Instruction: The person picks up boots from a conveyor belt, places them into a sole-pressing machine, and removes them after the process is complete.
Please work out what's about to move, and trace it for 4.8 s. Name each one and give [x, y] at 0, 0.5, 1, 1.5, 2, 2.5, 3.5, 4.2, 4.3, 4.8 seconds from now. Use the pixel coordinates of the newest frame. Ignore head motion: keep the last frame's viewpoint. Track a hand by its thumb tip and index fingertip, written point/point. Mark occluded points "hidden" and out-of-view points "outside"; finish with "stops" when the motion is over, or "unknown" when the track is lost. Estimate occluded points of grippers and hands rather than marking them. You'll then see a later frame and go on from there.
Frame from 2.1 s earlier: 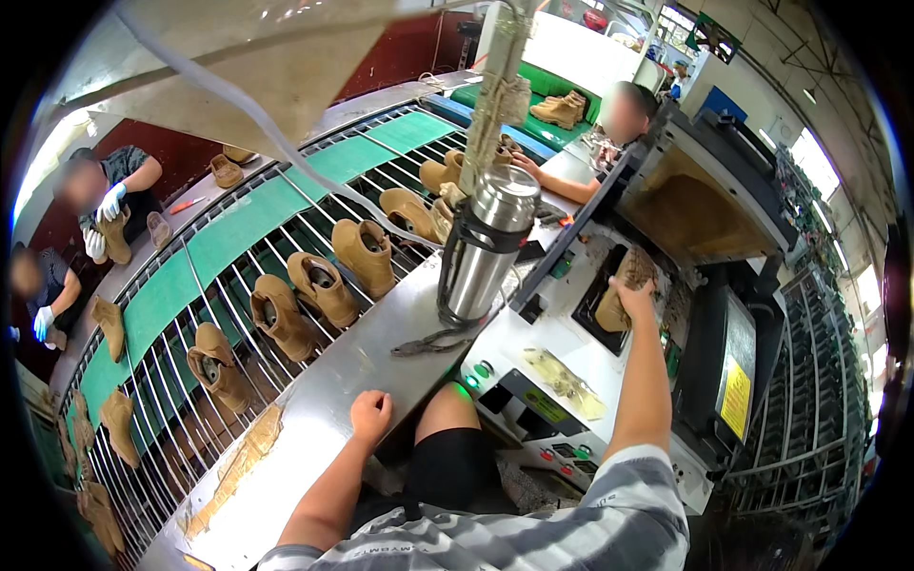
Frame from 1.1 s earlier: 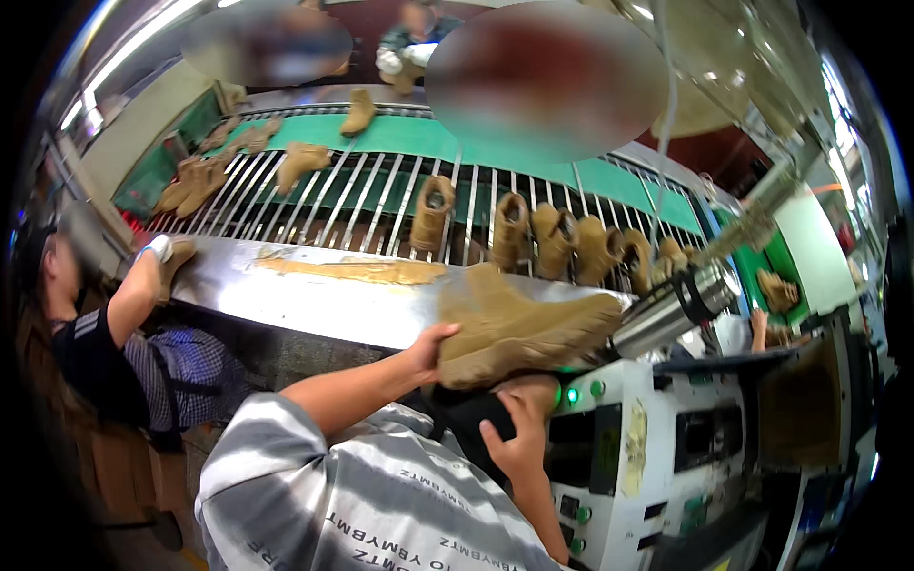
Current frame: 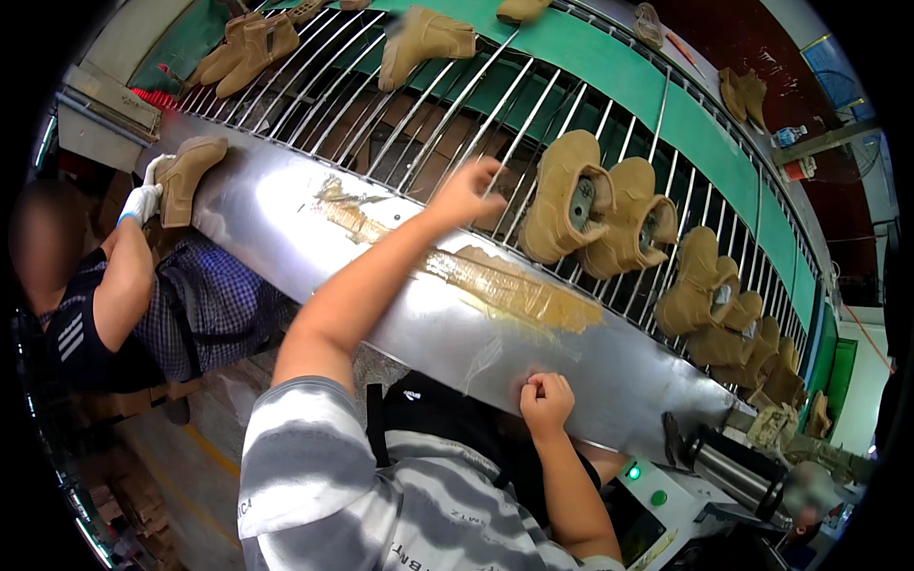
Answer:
tan suede boot: [424, 44] [428, 35] [461, 390] [559, 569] [585, 559] outside outside [693, 563] stops
left hand: [504, 207]/[502, 171] [403, 74]/[386, 59] [373, 428]/[415, 388] [560, 486]/[575, 461] [642, 489]/[644, 476] outside [631, 428]/[628, 419] [623, 413]/[614, 407] [624, 414]/[615, 408] [622, 400]/[619, 395]
right hand: [536, 383]/[534, 384] [529, 384]/[527, 385] [547, 371]/[512, 353] outside/[613, 538] [576, 558]/[568, 548] outside/[599, 567] outside [699, 561]/outside [696, 558]/[695, 570] outside

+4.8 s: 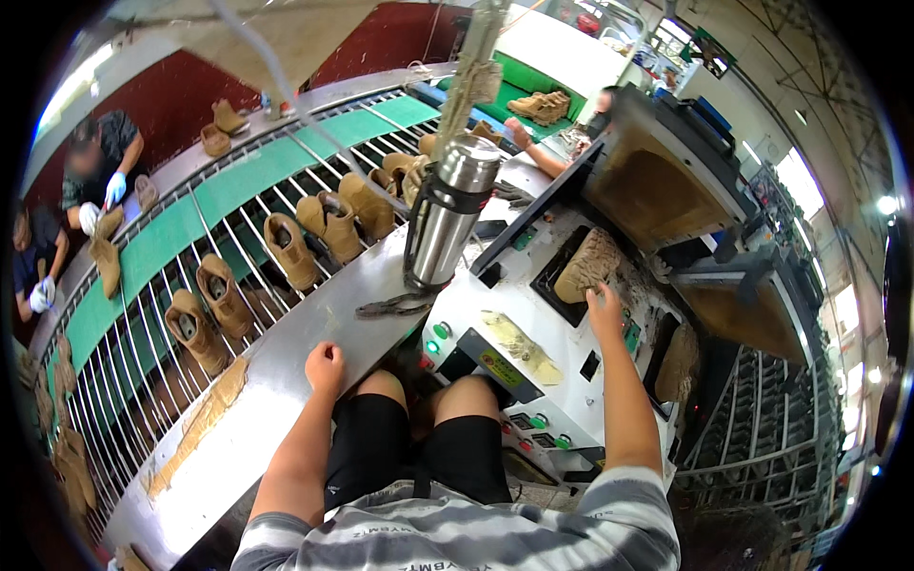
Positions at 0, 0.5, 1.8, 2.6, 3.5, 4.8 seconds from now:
tan suede boot: [196, 331] [196, 331] [196, 331] [196, 331] [205, 310] [214, 306]
tan suede boot: [677, 363] [680, 359] [368, 395] [163, 364] [175, 344] [175, 344]
tan suede boot: [77, 468] [77, 468] [77, 468] [77, 468] [77, 468] [125, 429]
left hand: [336, 349]/[335, 350] [430, 329]/[433, 327] [321, 442]/[341, 402] [165, 371]/[156, 367] [234, 317]/[196, 314] [110, 434]/[106, 444]
right hand: [589, 293]/[601, 284] [668, 376]/[696, 368] [552, 412]/[560, 398] [594, 391]/[599, 387] [599, 396]/[603, 390] [589, 399]/[594, 393]

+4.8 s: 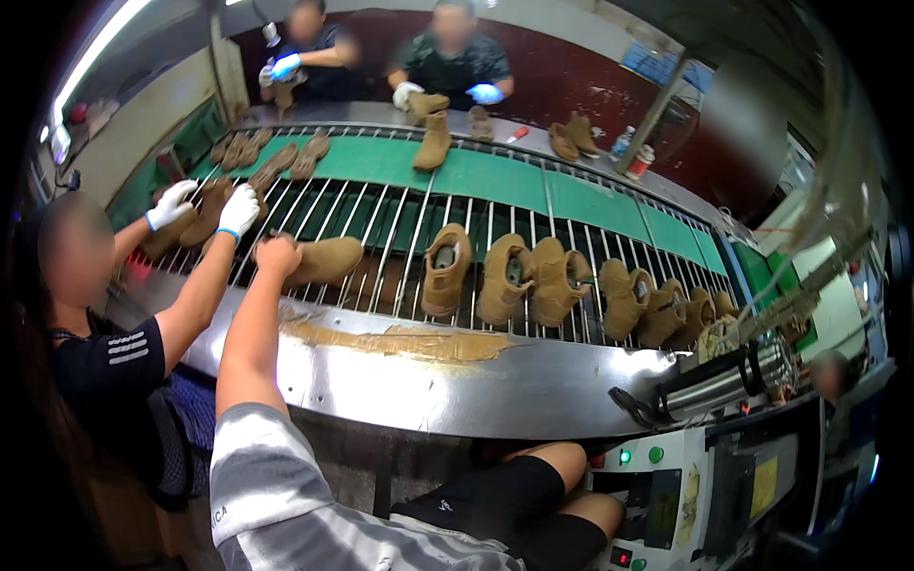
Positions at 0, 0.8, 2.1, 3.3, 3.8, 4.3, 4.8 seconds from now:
tan suede boot: [317, 260] [453, 403] [627, 559] outside outside outside hidden
left hand: [300, 248]/[283, 246] [436, 384]/[443, 397] [643, 560]/[633, 557] [596, 488]/[584, 493] [594, 566]/[589, 561] outside [618, 490]/[619, 495]
right hand: outside outside outside/[627, 555] outside outside outside [758, 478]/[775, 495]

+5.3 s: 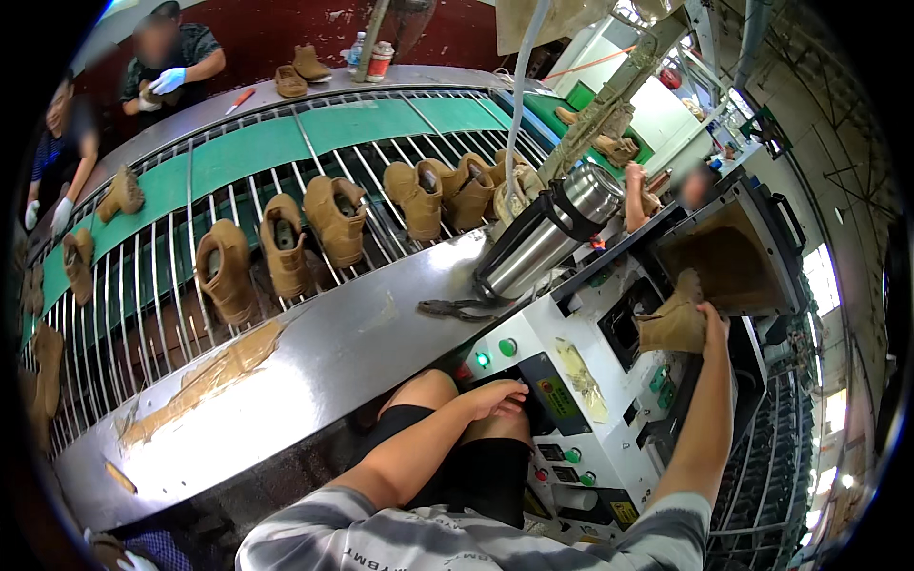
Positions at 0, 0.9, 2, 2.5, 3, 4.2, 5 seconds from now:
tan suede boot: [674, 317] [237, 362] [190, 256] [210, 261] stops
tan suede boot: [79, 266] [79, 266] [79, 266] [81, 236] [89, 250] [513, 375] [637, 316]
left hand: [523, 385]/[526, 393] [222, 399]/[228, 377] [215, 281]/[189, 277] [87, 274]/[76, 255] [106, 273]/[103, 283] [411, 394]/[407, 384] [390, 337]/[382, 343]
right hand: [701, 305]/[712, 306] [423, 468]/[421, 456] [235, 342]/[240, 336] [229, 349]/[236, 349] [228, 348]/[235, 349] [549, 393]/[524, 362] [651, 298]/[667, 308]

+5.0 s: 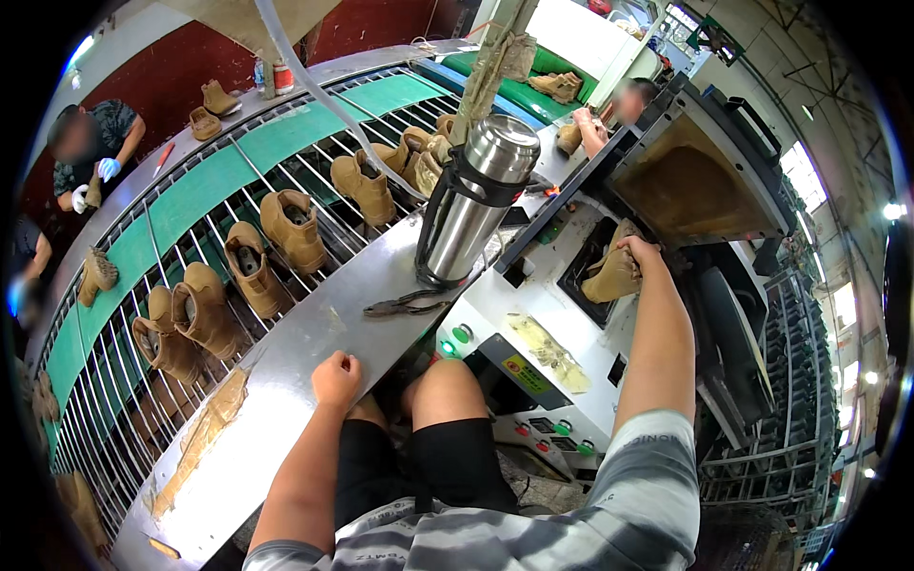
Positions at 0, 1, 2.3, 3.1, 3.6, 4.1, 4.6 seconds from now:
tan suede boot: hidden [706, 375] [621, 405] [150, 368] [166, 356] [174, 341] [174, 341]
tan suede boot: [97, 274] [97, 274] [97, 274] [97, 274] [97, 274] [101, 264] [109, 257]
left hand: [351, 359]/[346, 365] [408, 341]/[404, 333] [436, 474]/[442, 417] [150, 376]/[144, 370] [172, 387]/[158, 363] [123, 264]/[114, 277] [134, 258]/[118, 273]
right hand: [624, 246]/[645, 252] [668, 356]/[685, 346] [569, 449]/[585, 419] [332, 411]/[335, 408] [240, 376]/[241, 367] [244, 379]/[247, 370] [244, 385]/[250, 374]

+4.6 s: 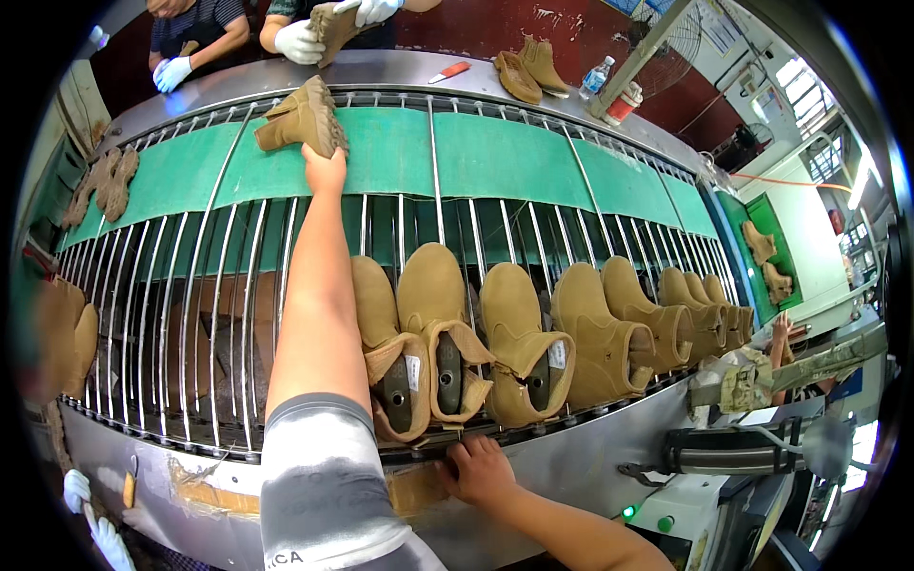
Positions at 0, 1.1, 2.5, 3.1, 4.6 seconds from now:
tan suede boot: [304, 120] outside hidden outside hidden
left hand: [340, 152]/[302, 148] outside outside [550, 500]/[533, 501] [587, 503]/[576, 501]
right hand: [439, 465]/[456, 457] outside unknown

